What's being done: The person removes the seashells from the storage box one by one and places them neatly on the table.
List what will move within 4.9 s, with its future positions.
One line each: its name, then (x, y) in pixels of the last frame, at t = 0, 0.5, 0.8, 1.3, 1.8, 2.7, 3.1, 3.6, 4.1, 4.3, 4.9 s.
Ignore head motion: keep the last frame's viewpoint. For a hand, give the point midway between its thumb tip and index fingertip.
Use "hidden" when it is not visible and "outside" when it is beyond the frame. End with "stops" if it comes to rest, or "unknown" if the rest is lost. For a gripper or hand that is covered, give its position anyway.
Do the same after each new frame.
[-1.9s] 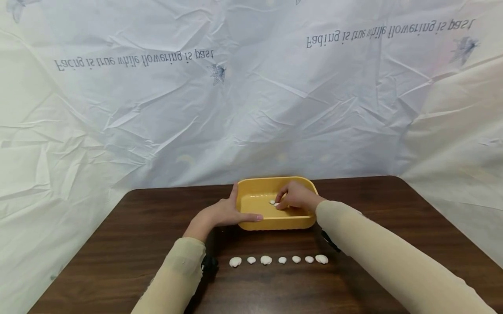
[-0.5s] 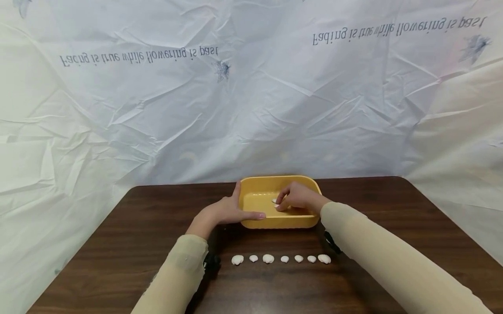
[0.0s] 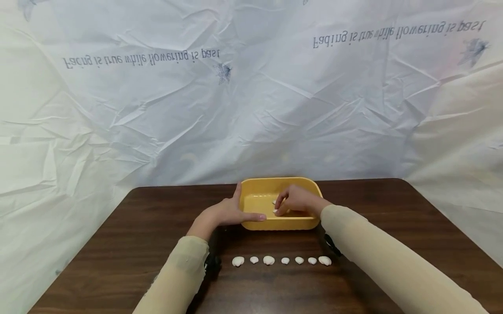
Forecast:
small white seashell: (276, 211) (275, 213) (275, 211) (287, 193) (329, 209) (338, 262) (341, 257) (342, 261) stops
right hand: (277, 213) (277, 215) (277, 214) (288, 195) (331, 214) (342, 266) (345, 263) (346, 266) (342, 239) (325, 200) (280, 193)

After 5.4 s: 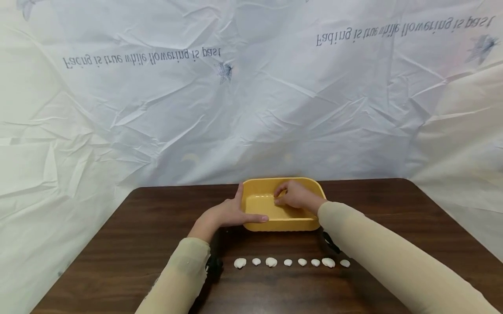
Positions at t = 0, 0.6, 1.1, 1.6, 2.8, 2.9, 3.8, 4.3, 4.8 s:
small white seashell: (277, 201) (277, 203) (279, 211) (278, 214) (299, 180) (301, 181) (329, 197) (348, 244) (358, 261)
right hand: (276, 202) (278, 206) (281, 214) (279, 217) (299, 185) (302, 186) (332, 203) (352, 248) (362, 265)

